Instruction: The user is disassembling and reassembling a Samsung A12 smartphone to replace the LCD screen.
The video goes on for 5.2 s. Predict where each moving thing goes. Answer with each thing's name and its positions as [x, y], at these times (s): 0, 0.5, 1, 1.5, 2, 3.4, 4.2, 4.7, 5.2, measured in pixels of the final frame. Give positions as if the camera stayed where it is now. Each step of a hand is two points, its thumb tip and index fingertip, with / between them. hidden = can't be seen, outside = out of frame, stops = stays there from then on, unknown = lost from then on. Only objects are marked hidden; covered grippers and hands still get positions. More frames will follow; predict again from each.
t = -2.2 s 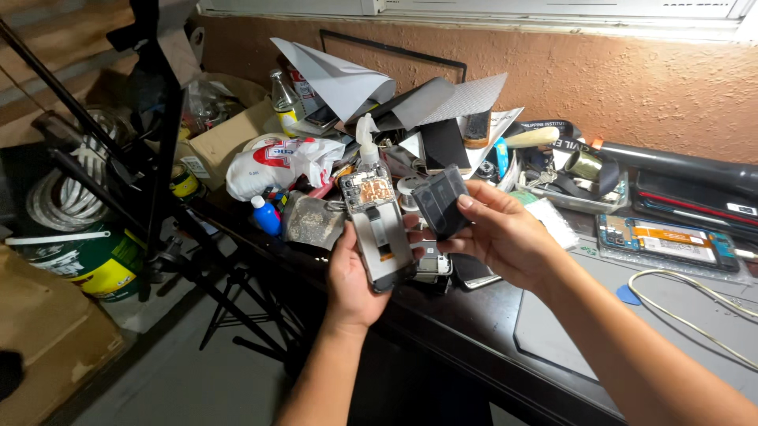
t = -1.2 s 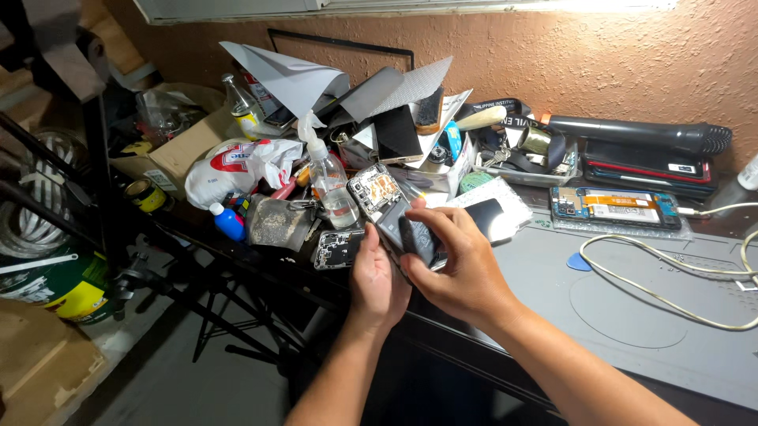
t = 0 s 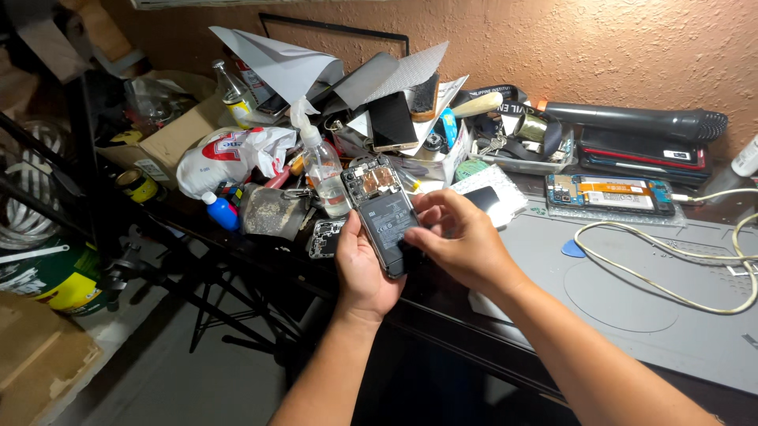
opened smartphone body with copper-shielded board: [384, 215] [387, 215] [344, 223] [280, 253] [283, 255] [358, 277] [422, 297] stops
black phone battery: [390, 228] [391, 225] [349, 236] [286, 264] [288, 267] [356, 291] [412, 305] stops
small black camera cover: hidden hidden hidden [368, 238] [363, 235] [401, 210] [452, 248] [453, 255] [455, 259]
left hand: [358, 206]/[396, 187] [398, 210]/[401, 219] [349, 221]/[356, 211] [280, 250]/[287, 235] [289, 254]/[295, 237] [364, 276]/[369, 258] [428, 304]/[457, 278] [427, 304]/[462, 274] [428, 309]/[463, 277]
right hand: [409, 228]/[413, 203] [401, 235]/[423, 217] [452, 193]/[447, 195] [405, 244]/[404, 239] [373, 242]/[368, 231] [415, 217]/[406, 208] [462, 253]/[463, 248] [461, 265]/[448, 247] [460, 269]/[447, 257]

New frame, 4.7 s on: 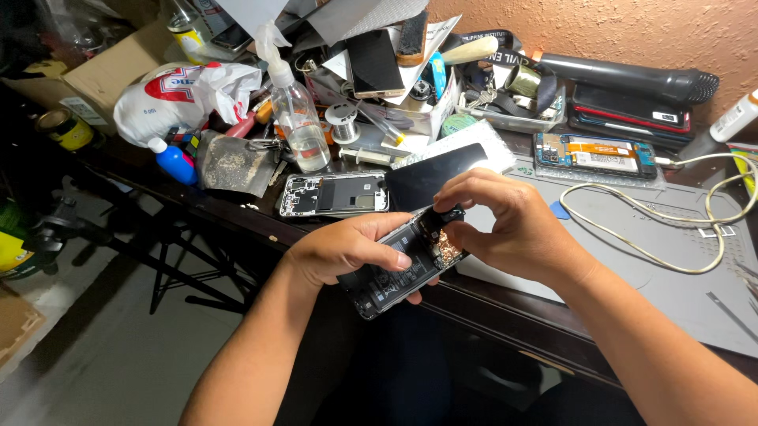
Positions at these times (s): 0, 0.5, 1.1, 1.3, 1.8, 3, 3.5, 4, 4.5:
opened smartphone body with copper-shielded board: [403, 260] [406, 261] [409, 261] [408, 262] [408, 260] [241, 296] [260, 281] [476, 209] [509, 216]
black phone battery: [392, 269] [395, 270] [397, 269] [396, 270] [397, 269] [240, 312] [262, 295] [482, 225] [529, 228]
silver phone midframe: [333, 195] [333, 195] [333, 195] [333, 195] [333, 195] [339, 197] [361, 159] [527, 179] [508, 200]
small black camera cover: [441, 217] [441, 221] [439, 221] [437, 222] [446, 222] [477, 226] hidden hidden hidden
left hand: [411, 269]/[446, 237] [411, 273]/[447, 240] [412, 270]/[447, 238] [411, 271]/[446, 237] [409, 266]/[442, 243] [240, 296]/[261, 260] [259, 284]/[275, 244] [484, 210]/[489, 188] [449, 187]/[500, 175]
right hand: [447, 227]/[435, 208] [446, 232]/[433, 219] [447, 225]/[427, 205] [445, 229]/[423, 206] [444, 235]/[443, 223] [351, 216]/[349, 219] [394, 159]/[381, 158] [574, 197]/[556, 167] [524, 248]/[555, 187]

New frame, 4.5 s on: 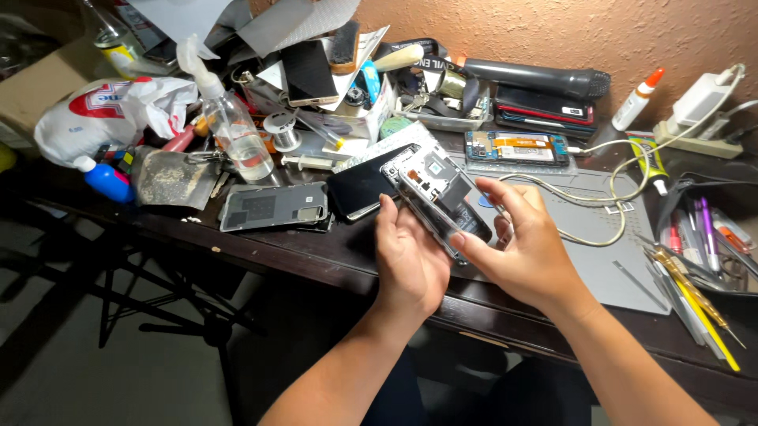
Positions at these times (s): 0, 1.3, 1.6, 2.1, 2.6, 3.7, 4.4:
silver phone midframe: [448, 196] [441, 196] [453, 176] [522, 162] [518, 169] [441, 201] [437, 204]
left hand: [380, 186]/[429, 172] [382, 192]/[423, 162] [383, 198]/[428, 170] [382, 203]/[438, 176] [382, 203]/[435, 175] [373, 202]/[422, 176] [383, 203]/[424, 174]
right hand: [455, 238]/[479, 179] [439, 237]/[460, 181] [478, 199]/[473, 173] [572, 163]/[524, 171] [569, 164]/[519, 182] [452, 229]/[459, 183] [440, 241]/[452, 188]

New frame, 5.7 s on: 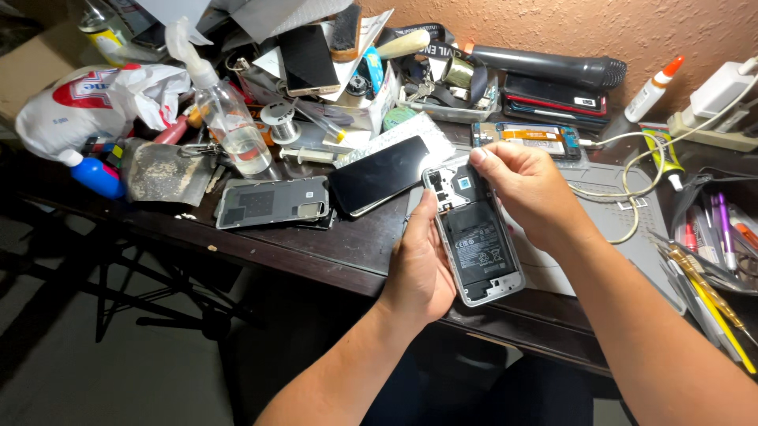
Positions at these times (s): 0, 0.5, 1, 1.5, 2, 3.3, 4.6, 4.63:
opened smartphone body with copper-shielded board: [473, 232] [466, 222] [447, 211] [452, 214] stops
black phone battery: [477, 244] [470, 235] [456, 221] [461, 225] [458, 225] [462, 239] [460, 232] [460, 232]
silver phone midframe: [473, 230] [466, 218] [475, 188] [514, 171] [514, 170] [523, 175] [502, 178] [501, 178]
left hand: [434, 185]/[470, 180] [408, 187]/[456, 172] [388, 192]/[445, 163] [390, 195]/[439, 168] [392, 193]/[439, 165] [462, 200]/[458, 186] [447, 202]/[451, 185] [448, 202]/[452, 185]
right hand: [472, 150]/[461, 160] [456, 168]/[461, 135] [461, 179]/[449, 153] [529, 131]/[472, 153] [534, 127]/[475, 143] [543, 138]/[482, 145] [498, 152]/[481, 141] [497, 153]/[480, 141]

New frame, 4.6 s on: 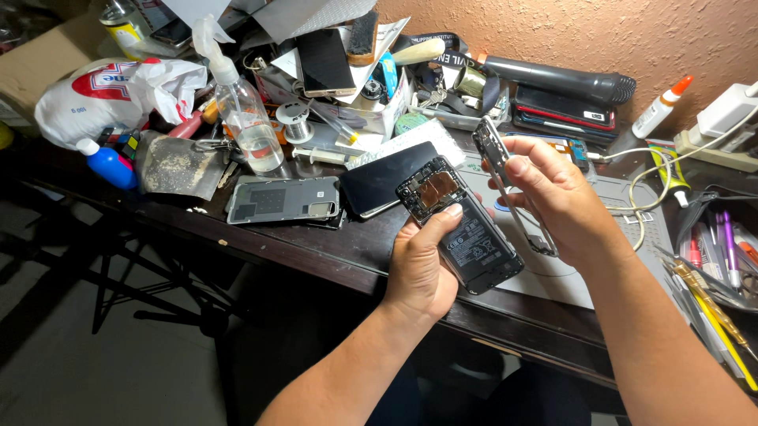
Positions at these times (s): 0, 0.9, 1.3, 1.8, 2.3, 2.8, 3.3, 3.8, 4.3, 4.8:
black phone battery: [470, 239] [467, 239] [466, 240] [465, 238] [468, 236] [474, 237] [476, 240] [478, 242] [480, 243] [484, 245]
silver phone midframe: [515, 187] [514, 190] [517, 192] [525, 189] [563, 246] [544, 284] stops
left hand: [460, 209]/[464, 192] [464, 204]/[457, 188] [463, 205]/[457, 192] [456, 201]/[456, 197] [475, 225]/[463, 194] [480, 228]/[469, 195] [488, 228]/[473, 196] [488, 225]/[473, 196] [492, 229]/[480, 197] [496, 232]/[484, 197]
right hand: [510, 162]/[493, 150] [505, 167]/[485, 154] [503, 170]/[485, 155] [507, 168]/[493, 150] [543, 192]/[523, 193] [494, 199]/[486, 189] [464, 192]/[454, 181] [467, 192]/[461, 182] [470, 196]/[470, 190] [478, 198]/[478, 194]

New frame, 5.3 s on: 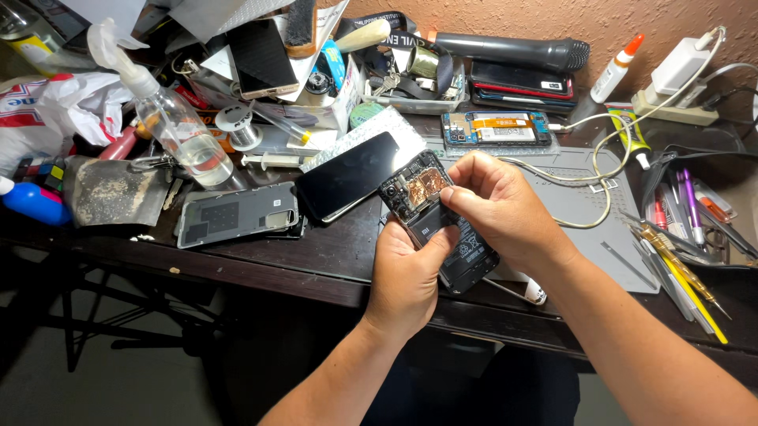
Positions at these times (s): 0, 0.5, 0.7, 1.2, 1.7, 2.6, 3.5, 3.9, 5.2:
opened smartphone body with copper-shielded board: [439, 221] [445, 224] [446, 225] [445, 227] [445, 235] [449, 238] [448, 236] [450, 239] [414, 208]
black phone battery: [452, 238] [456, 242] [458, 245] [455, 247] [452, 256] [456, 257] [456, 254] [457, 256] [430, 224]
left hand: [464, 221]/[447, 187] [467, 223]/[452, 187] [470, 225]/[455, 189] [423, 232]/[428, 214] [427, 213]/[436, 210] [429, 219]/[441, 214] [417, 215]/[434, 206] [422, 228]/[432, 218] [374, 201]/[408, 188]
right hand: [440, 193]/[441, 186] [431, 197]/[437, 154] [431, 196]/[438, 156] [429, 202]/[437, 159] [425, 203]/[436, 162] [432, 213]/[428, 180] [428, 211]/[426, 175] [431, 215]/[432, 179] [416, 242]/[409, 196]

